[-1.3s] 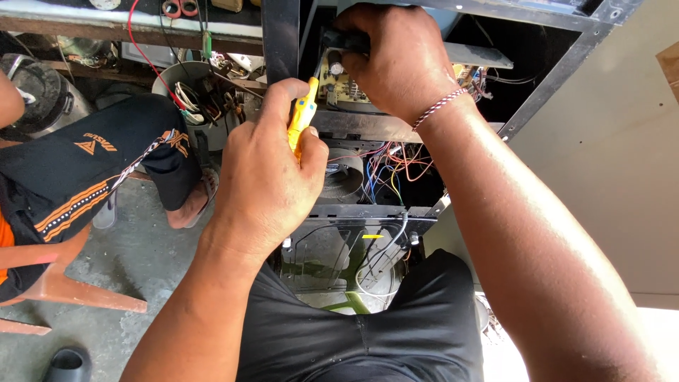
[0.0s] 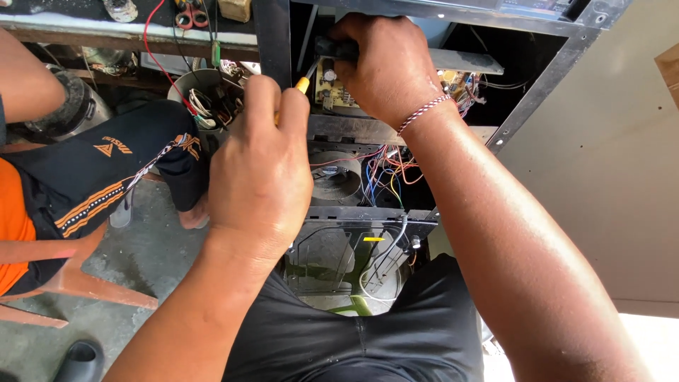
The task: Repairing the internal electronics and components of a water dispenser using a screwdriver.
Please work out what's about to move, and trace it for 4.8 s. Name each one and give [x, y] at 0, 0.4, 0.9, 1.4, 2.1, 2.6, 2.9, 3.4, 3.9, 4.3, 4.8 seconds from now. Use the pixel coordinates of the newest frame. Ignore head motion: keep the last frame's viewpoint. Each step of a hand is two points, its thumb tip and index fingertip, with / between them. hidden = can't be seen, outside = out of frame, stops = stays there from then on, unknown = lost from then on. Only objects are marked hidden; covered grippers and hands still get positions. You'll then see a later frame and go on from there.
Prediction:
yellow screwdriver with blue cap: [300, 88] [310, 86] [311, 103] [307, 107] [297, 112] [298, 108] [298, 107] [296, 119] [304, 123] stops
left hand: [287, 124]/[290, 125] [302, 128]/[311, 123] [313, 116]/[304, 103] [309, 125]/[291, 114] [298, 100]/[302, 106] [305, 107]/[295, 105] [301, 119]/[287, 104] [305, 98]/[289, 106] [314, 102]/[309, 115] [310, 97]/[304, 109] [310, 100]/[308, 109]

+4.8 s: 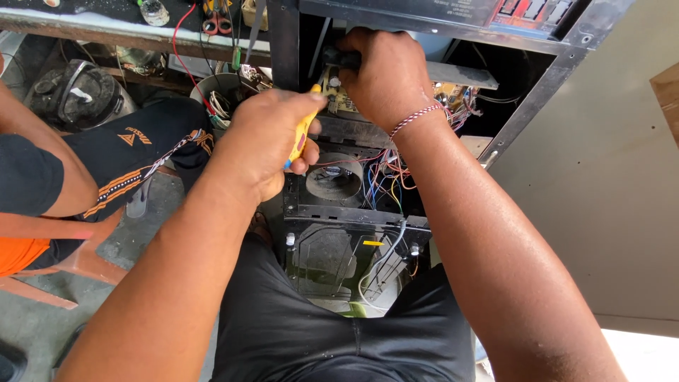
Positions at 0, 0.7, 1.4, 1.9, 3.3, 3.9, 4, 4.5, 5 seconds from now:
yellow screwdriver with blue cap: [304, 123] [308, 123] [311, 122] [311, 123] [301, 122] [309, 117] [310, 119] [300, 164] [296, 202]
left hand: [314, 100]/[312, 109] [316, 100]/[318, 112] [314, 97]/[322, 101] [323, 97]/[326, 105] [299, 93]/[313, 105] [307, 90]/[322, 99] [308, 94]/[323, 101] [299, 142]/[307, 151] [295, 185]/[302, 193]

